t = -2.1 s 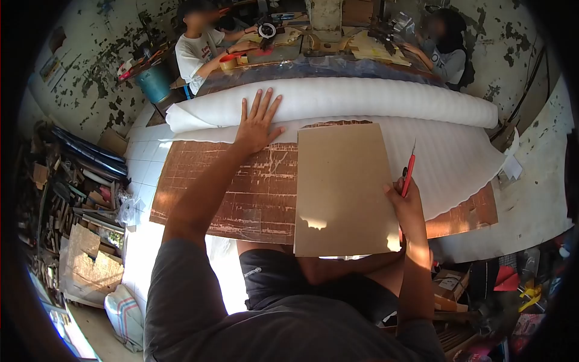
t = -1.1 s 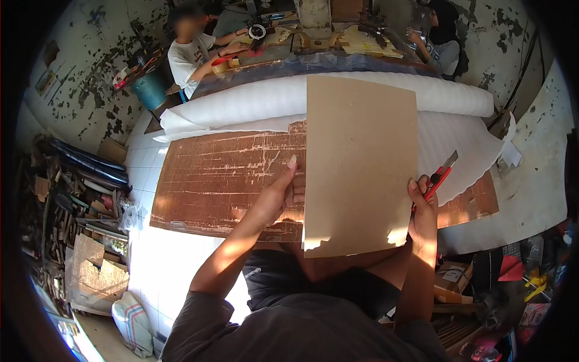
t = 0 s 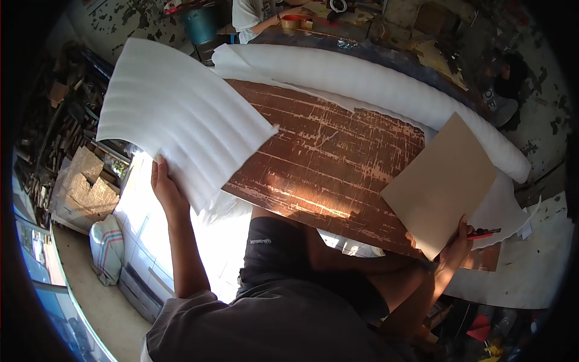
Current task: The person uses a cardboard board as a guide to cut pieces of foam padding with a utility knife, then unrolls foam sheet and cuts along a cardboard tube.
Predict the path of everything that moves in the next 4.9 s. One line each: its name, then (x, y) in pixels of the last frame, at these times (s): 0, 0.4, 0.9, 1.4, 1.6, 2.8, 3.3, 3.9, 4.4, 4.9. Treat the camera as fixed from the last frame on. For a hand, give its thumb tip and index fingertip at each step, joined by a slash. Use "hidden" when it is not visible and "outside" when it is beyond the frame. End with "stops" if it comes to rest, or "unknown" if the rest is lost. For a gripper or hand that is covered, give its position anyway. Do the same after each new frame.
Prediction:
brown cardboard board: (441, 184) (443, 186) (447, 186) (443, 186) (450, 194) (470, 230) (484, 170) (455, 118) (410, 195) (404, 176)
red utility knife: (481, 234) (478, 230) (481, 229) (482, 234) (485, 244) (514, 273) (538, 232) (527, 161) (475, 201) (464, 185)
white foam roll: (380, 87) (380, 87) (380, 87) (380, 87) (380, 87) (387, 87) (370, 88) (368, 82) stops
cut white foam piece: (176, 118) (144, 199) (185, 204) (189, 201) (189, 201) hidden hidden hidden hidden hidden
left hand: (160, 157)/(164, 149) (156, 222)/(157, 219) (198, 214)/(200, 223) (139, 180)/(132, 182) (126, 126)/(121, 121) (376, 95)/(398, 70) (326, 92)/(342, 61) (365, 235)/(389, 220) (342, 252)/(360, 244) (355, 237)/(366, 200)
right hand: (464, 216)/(464, 231) (464, 216)/(458, 221) (466, 219)/(458, 215) (468, 220)/(464, 231) (474, 230)/(470, 231) (498, 263)/(497, 275) (525, 210)/(524, 225) (505, 148)/(510, 164) (453, 206)/(460, 214) (443, 187)/(448, 198)

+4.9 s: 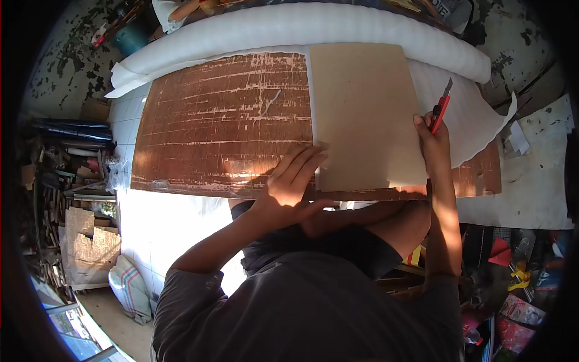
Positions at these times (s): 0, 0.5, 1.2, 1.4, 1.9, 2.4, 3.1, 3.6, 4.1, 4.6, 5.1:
red utility knife: (441, 109) (422, 107) (411, 112) (407, 110) (406, 111) (408, 110) (410, 112) stops
left hand: (329, 200)/(327, 156) (321, 191)/(320, 151) (323, 190)/(319, 153) (324, 191)/(317, 154) (323, 192)/(317, 155) (322, 192)/(318, 155) (317, 188)/(322, 152) (319, 191)/(320, 153) stops
right hand: (417, 116)/(427, 126) (409, 115)/(415, 109) (408, 119)/(412, 107) (408, 120)/(410, 106) (407, 119)/(409, 106) (406, 118)/(410, 108) (406, 120)/(408, 112) (406, 121)/(410, 112) stops

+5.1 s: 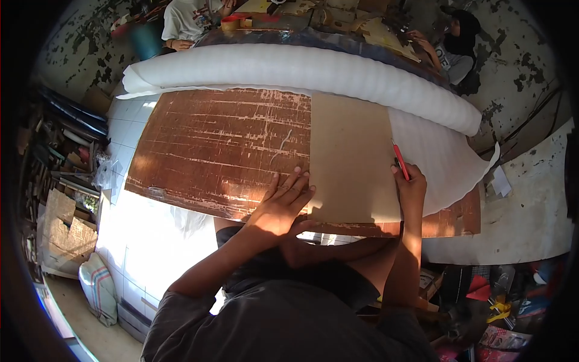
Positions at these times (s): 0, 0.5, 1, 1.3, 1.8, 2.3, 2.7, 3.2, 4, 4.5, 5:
red utility knife: (400, 160) (399, 159) (411, 149) (401, 127) (397, 121) (397, 122) (400, 135) (407, 172) (410, 237) (459, 227) (462, 192)
left hand: (313, 222)/(312, 189) (375, 139)/(378, 129) (382, 138)/(383, 121) (382, 139)/(383, 121) (382, 139)/(381, 120) (381, 139)/(381, 121) (382, 140)/(381, 122) (386, 146)/(381, 120) stops
right hand: (395, 168)/(398, 162) (397, 170)/(400, 163) (407, 158)/(410, 145) (401, 136)/(403, 122) (397, 130)/(398, 116) (398, 127)/(397, 113) (401, 144)/(400, 126) (410, 183)/(410, 164) (412, 254)/(416, 229) (448, 234)/(451, 229) (441, 189)/(444, 193)

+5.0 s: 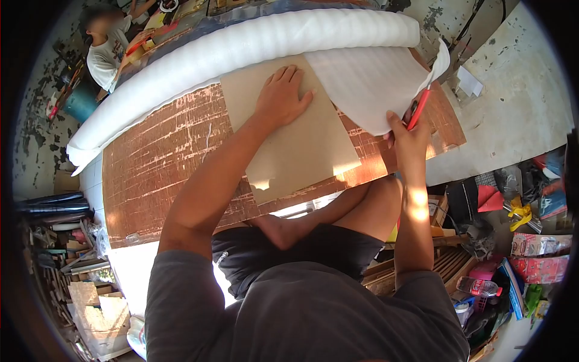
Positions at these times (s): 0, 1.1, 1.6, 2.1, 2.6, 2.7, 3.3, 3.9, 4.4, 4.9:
red utility knife: (419, 107) (256, 35) (247, 37) (232, 63) (234, 62) (234, 62) (271, 49) (318, 41) (256, 42) (211, 66)
white foam roll: (228, 48) (207, 58) stops
right hand: (391, 112)/(397, 116) (255, 41)/(263, 43) (245, 49)/(255, 44) (240, 68)/(239, 63) (244, 63)/(244, 61) (246, 63)/(247, 60) (286, 49)/(287, 44) (333, 44)/(332, 39) (269, 46)/(263, 44) (223, 65)/(209, 63)

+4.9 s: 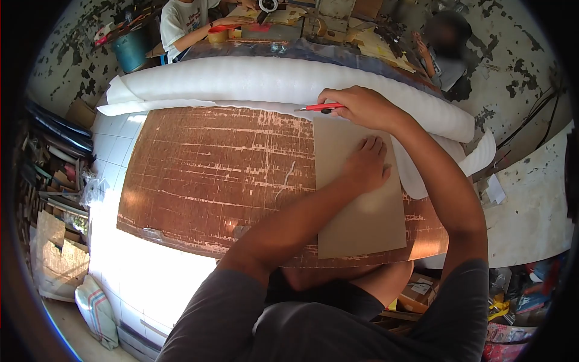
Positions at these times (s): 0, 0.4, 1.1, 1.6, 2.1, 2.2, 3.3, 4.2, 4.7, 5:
brown cardboard board: (357, 188) (359, 187) (362, 185) (363, 188) (355, 191) (357, 191) (364, 196) (366, 198) (366, 203) (363, 215)
red utility knife: (322, 107) (323, 106) (314, 132) (315, 137) (407, 156) (430, 177) (447, 221) stops
white foam roll: (300, 82) (295, 81) (298, 82) (298, 82) (298, 82) (298, 82) (298, 82) (309, 82) (313, 87) (318, 86)
cut white foam piece: hidden hidden hidden hidden hidden hidden hidden (332, 256) (355, 190) (367, 146)
left hand: (388, 168)/(381, 144) (388, 169)/(381, 149) (386, 168)/(381, 146) (387, 168)/(382, 145) (387, 167)/(386, 147) (386, 166)/(383, 144) (393, 164)/(391, 147) (329, 112)/(322, 69) stops
right hand: (335, 113)/(322, 102) (330, 118)/(318, 105) (313, 147)/(317, 123) (311, 148)/(316, 127) (400, 177)/(411, 151) (420, 192)/(432, 172) (427, 240)/(438, 228) (409, 247)/(404, 233) (383, 250)/(379, 240) (377, 265)/(374, 257)

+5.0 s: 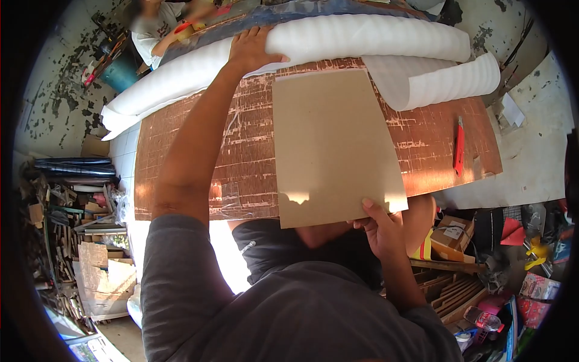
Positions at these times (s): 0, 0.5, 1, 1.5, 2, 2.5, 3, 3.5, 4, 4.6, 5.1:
brown cardboard board: (337, 147) (338, 169) (319, 152) (241, 162) (304, 140) (321, 140) (323, 138) (319, 154) (317, 162) stops
red utility knife: (460, 147) (460, 147) (460, 147) (460, 147) (460, 147) (460, 147) (460, 147) (460, 147) (460, 147) (458, 137) (427, 204)
white foam roll: (279, 41) (278, 38) (277, 38) (277, 38) (277, 38) (277, 38) (277, 38) (277, 38) (277, 38) (294, 35) (294, 37)
cut white foam piece: (317, 73) (316, 94) (356, 56) (251, 51) (102, 219) (174, 267) (182, 251) (179, 246) (179, 246) hidden hidden
left hand: (284, 58)/(270, 23) (281, 52)/(269, 19) (216, 151)/(228, 161) (228, 226)/(229, 209) (126, 239)/(123, 231) (191, 271)/(189, 271) (198, 247)/(201, 246) (164, 240)/(169, 237) (99, 216)/(103, 207) (295, 49)/(297, 10) (293, 57)/(301, 19)
right hand: (366, 202)/(363, 193) (381, 225)/(380, 215) (394, 226)/(394, 208) (349, 219)/(347, 196) (398, 180)/(386, 165) (404, 169)/(398, 155) (403, 168)/(404, 154) (399, 168)/(396, 152) (432, 161)/(432, 151) (456, 148)/(465, 142) (412, 204)/(412, 213)

